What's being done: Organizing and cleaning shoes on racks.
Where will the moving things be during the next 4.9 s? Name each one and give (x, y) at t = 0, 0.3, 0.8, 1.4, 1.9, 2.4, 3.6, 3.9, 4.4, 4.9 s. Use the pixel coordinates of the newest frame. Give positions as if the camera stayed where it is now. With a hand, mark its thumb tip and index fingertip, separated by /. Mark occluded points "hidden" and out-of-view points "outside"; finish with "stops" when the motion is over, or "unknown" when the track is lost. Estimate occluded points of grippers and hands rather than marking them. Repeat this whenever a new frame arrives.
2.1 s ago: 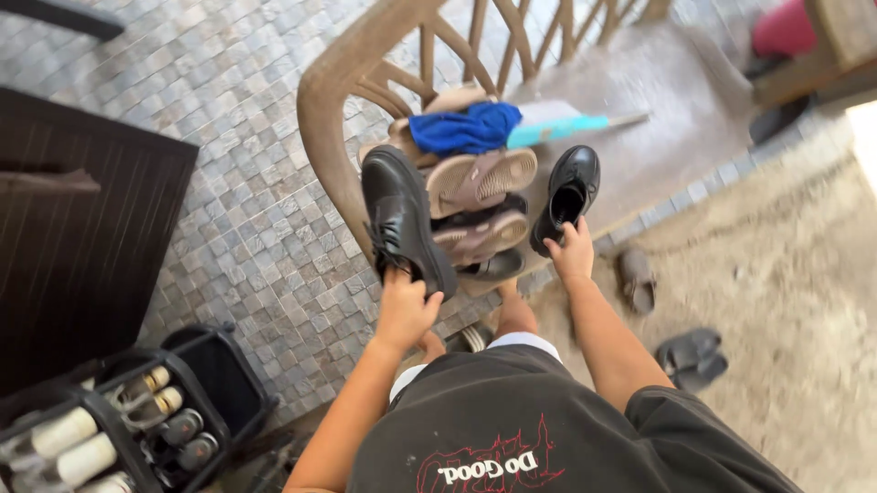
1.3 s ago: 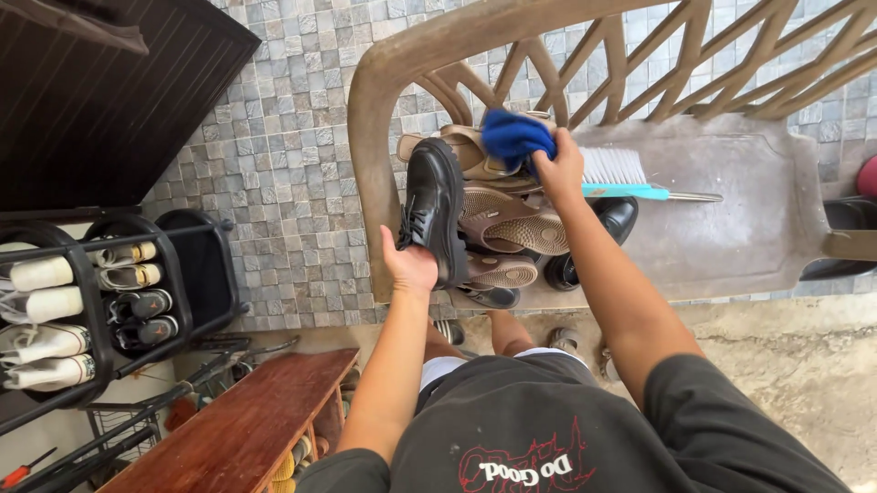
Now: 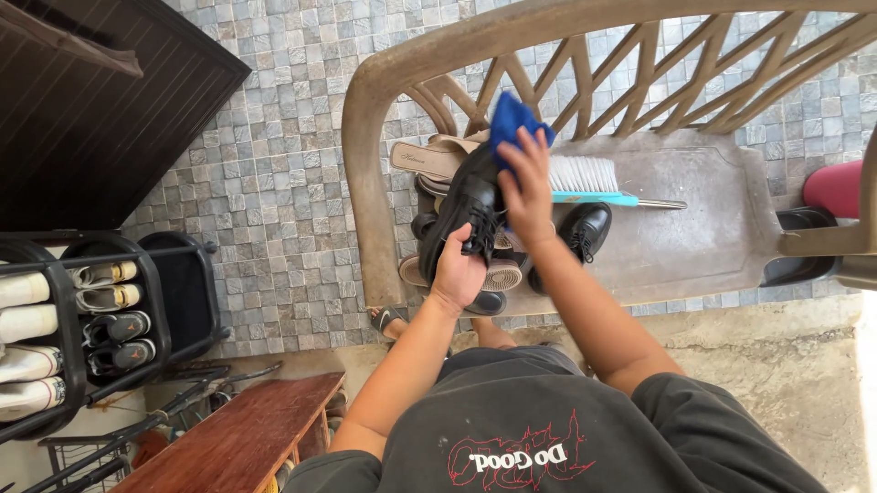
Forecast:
black lace-up shoe: (463, 208) (480, 173) (480, 164) (471, 173) (453, 209) (450, 213) (601, 271) stops
black lace-up shoe: (577, 240) (577, 240) (577, 240) (577, 240) (577, 240) (577, 240) (595, 230) (585, 234) (616, 255) (624, 228)
blue cloth: (515, 130) (497, 185) (525, 204) (513, 169) (535, 177) (498, 213) (719, 246) (713, 244) (688, 235) (691, 214)
left hand: (464, 224)/(483, 212) (451, 212)/(478, 193) (449, 200)/(477, 180) (447, 209)/(473, 190) (501, 246)/(499, 226) (501, 259)/(500, 231) (578, 259)/(566, 263) (563, 234)/(562, 245) (595, 272)/(600, 271) (643, 262)/(636, 257)
right hand: (504, 172)/(504, 148) (490, 220)/(488, 189) (508, 243)/(513, 213) (502, 212)/(500, 180) (536, 195)/(533, 170) (460, 243)/(441, 219) (730, 234)/(714, 225) (723, 230)/(707, 224) (693, 223)/(680, 212) (642, 245)/(631, 226)

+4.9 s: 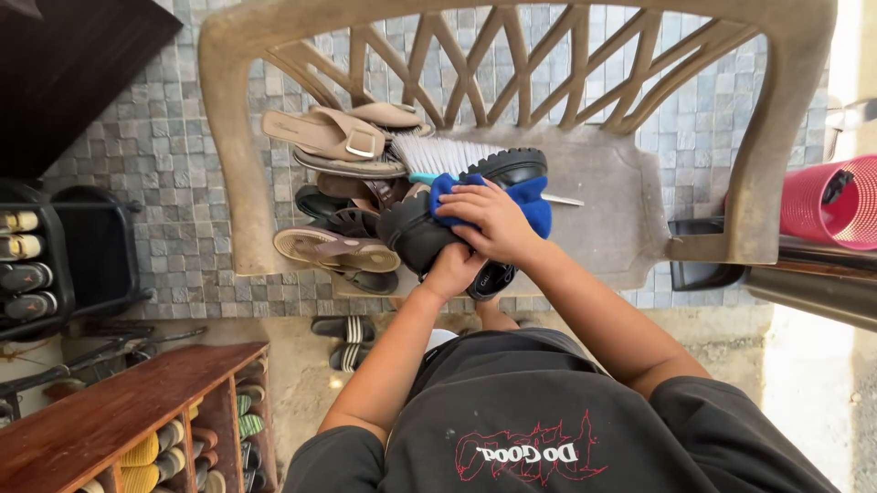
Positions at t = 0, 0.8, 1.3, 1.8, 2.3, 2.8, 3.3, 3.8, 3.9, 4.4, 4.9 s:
black lace-up shoe: (491, 277) (491, 277) (491, 277) (491, 277) (491, 277) (491, 277) (491, 277) (491, 277) (491, 277) (505, 251) (370, 332)
black lace-up shoe: (452, 212) (441, 185) (455, 180) (489, 133) (506, 143) (498, 194) (549, 225) (590, 241) (589, 249) (581, 256) (411, 269)
blue cloth: (496, 201) (487, 158) (523, 142) (524, 143) (540, 129) (615, 210) (611, 196) stops
left hand: (488, 249)/(488, 244) (485, 230)/(483, 222) (498, 217)/(497, 205) (448, 172)/(482, 155) (469, 182)/(499, 167) (471, 206)/(494, 196) (535, 241)/(553, 240) (583, 280)/(589, 277) (556, 287)/(556, 280) (480, 296)/(481, 297) (373, 376)/(363, 358)
right hand: (460, 229)/(446, 209) (485, 202)/(466, 179) (525, 169)/(514, 145) (515, 197)/(526, 159) (541, 185)/(545, 149) (599, 233)/(619, 208) (542, 311)/(561, 281) (576, 291)/(589, 274) (576, 295)/(581, 284) (585, 267)/(589, 260) (431, 260)/(436, 257)

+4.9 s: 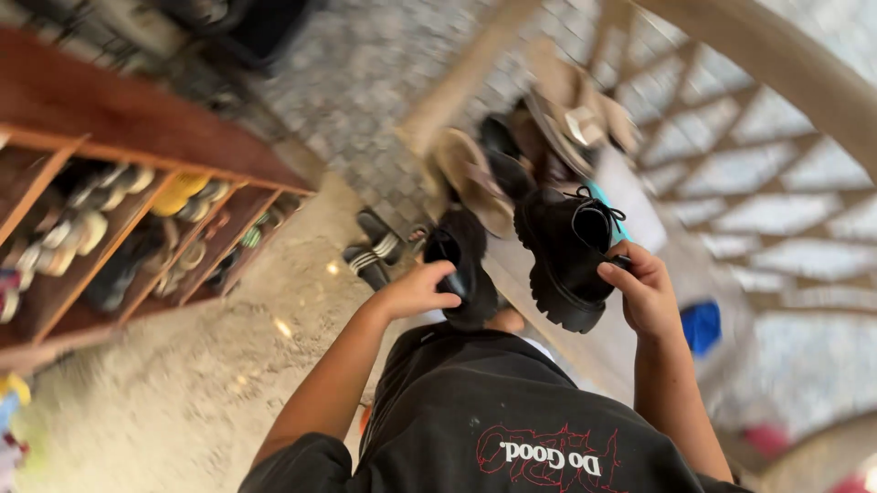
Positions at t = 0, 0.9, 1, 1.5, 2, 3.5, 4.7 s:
black lace-up shoe: (460, 267) (197, 117) (206, 106) (266, 45) (283, 18) (290, 18) (289, 25)
black lace-up shoe: (567, 256) (255, 45) (258, 34) (326, 19) outside hidden (303, 5)
left hand: (455, 303)/(454, 282) (211, 166)/(200, 148) (213, 150)/(203, 132) (259, 55)/(251, 43) (287, 39)/(280, 28) (292, 19)/(283, 10) (334, 24)/(349, 23)
right hand: (601, 267)/(606, 268) (286, 95)/(271, 72) (283, 77)/(269, 54) (333, 32)/(329, 15) (315, 7)/outside unknown

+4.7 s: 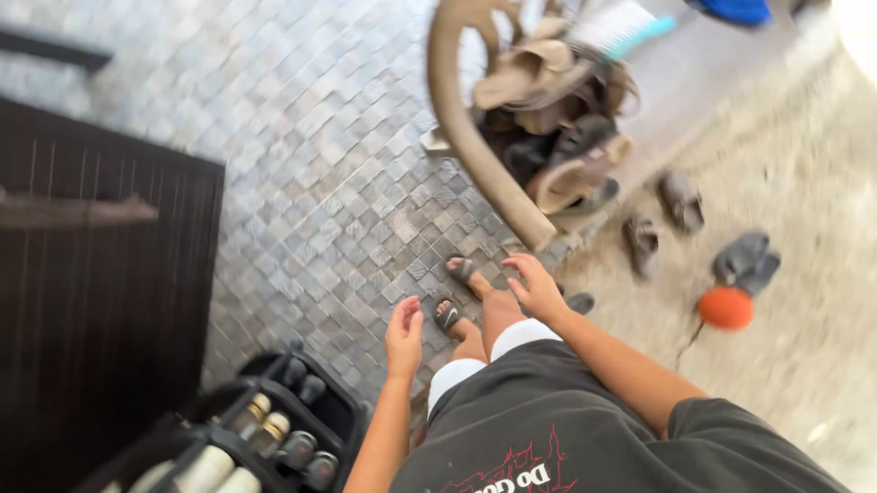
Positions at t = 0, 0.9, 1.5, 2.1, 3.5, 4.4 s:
brown flip-flop: (582, 174) (578, 175) (686, 100) (669, 83) stops
black strappy sandal: (575, 141) (575, 141) (575, 141) (590, 178) outside outside
black strappy sandal: hidden (618, 133) (618, 133) (618, 133) (611, 143) (715, 31)
black loafer with green insole: (529, 155) (529, 155) (529, 155) (560, 153) (595, 176) (704, 69)
left hand: (419, 313)/(414, 298) (553, 239)/(552, 226) (557, 175)/(548, 149) (574, 173)/(566, 164) (595, 226)/(583, 220) (711, 122)/(702, 114)
right hand: (510, 281)/(506, 263) (580, 190)/(590, 176) (706, 100)/(720, 73) (610, 165)/(613, 137) (601, 182)/(594, 177) (736, 20)/(734, 2)

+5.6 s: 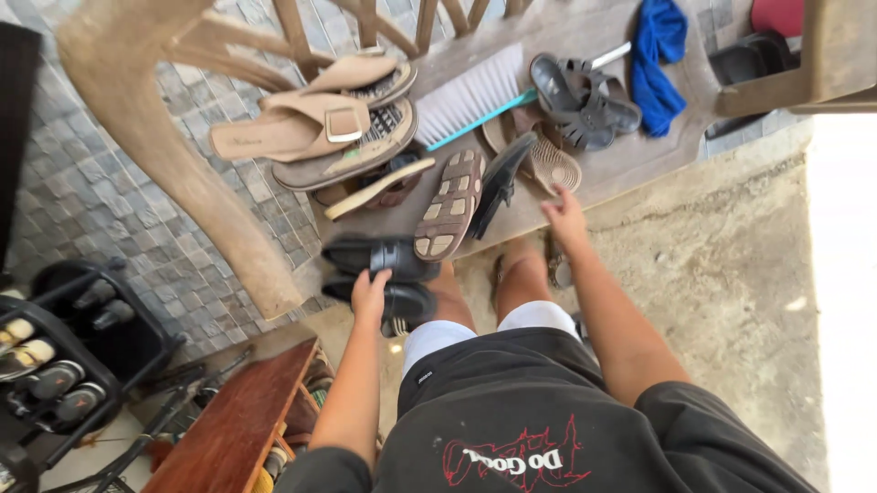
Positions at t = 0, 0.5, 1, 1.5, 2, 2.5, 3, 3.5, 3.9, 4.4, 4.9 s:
blue cloth: (658, 64) (657, 52) (650, 73) (585, 127) (532, 172) (492, 158) (512, 106) (519, 209) (499, 201) (522, 181) (453, 139)
black loafer: (380, 256) (450, 231) (537, 118) (521, 145) (489, 138) (476, 168) (441, 196) (417, 233) (437, 220) (451, 235) (444, 242)
black loafer: (382, 297) (512, 221) (605, 111) (554, 203) (536, 196) (499, 231) (503, 236) (483, 206) (512, 201) (518, 203) (512, 282)
left hand: (387, 270)/(383, 269) (469, 265)/(456, 236) (530, 172)/(545, 126) (534, 190)/(547, 134) (543, 175)/(536, 174) (571, 195)/(557, 198) (495, 211)/(487, 201) (446, 263)/(443, 204) (474, 249)/(463, 195) (489, 276)/(472, 213) (513, 247)/(495, 236)
right hand: (543, 205)/(553, 183) (637, 118)/(660, 85) (651, 98)/(656, 80) (567, 175)/(554, 151) (499, 244)/(481, 229) (492, 176)/(469, 153) (530, 138)/(511, 111) (553, 215)/(525, 219) (541, 219)/(513, 222) (565, 220)/(538, 230) (512, 182)/(476, 189)

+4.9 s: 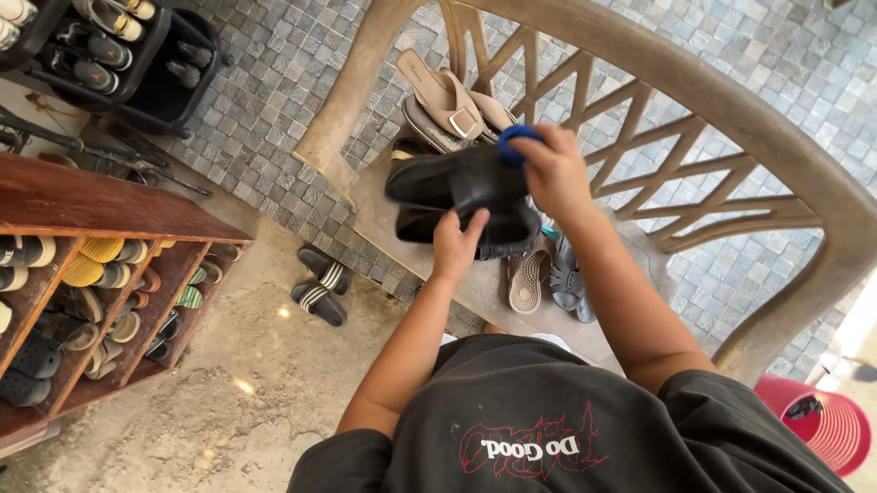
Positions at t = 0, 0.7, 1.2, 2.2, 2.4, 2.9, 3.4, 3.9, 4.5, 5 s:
blue cloth: (518, 142) (475, 174) (489, 210) (479, 227) (475, 210) (536, 222) (536, 222) hidden hidden hidden
black loafer: (458, 179) (477, 216) (473, 224) (459, 274) (451, 234) (349, 200) (200, 201) (154, 201) (85, 73) (139, 106)
black loafer: (469, 226) (436, 241) (432, 195) (414, 237) (406, 222) (397, 199) (249, 178) (194, 160) (154, 71) (186, 71)
left hand: (489, 213)/(483, 205) (483, 246)/(470, 241) (459, 248)/(454, 237) (453, 264)/(450, 258) (445, 253)/(437, 246) (357, 222)/(367, 214) (215, 222)/(234, 206) (160, 205)/(179, 225) (125, 118)/(103, 90) (130, 105)/(129, 89)
right hand: (531, 160)/(517, 136) (473, 201)/(457, 181) (492, 219)/(477, 221) (458, 221)/(456, 218) (473, 211)/(469, 208) (432, 261)/(430, 255) (278, 230)/(292, 191) (215, 185)/(221, 158) (168, 88)/(154, 100) (189, 80)/(197, 84)

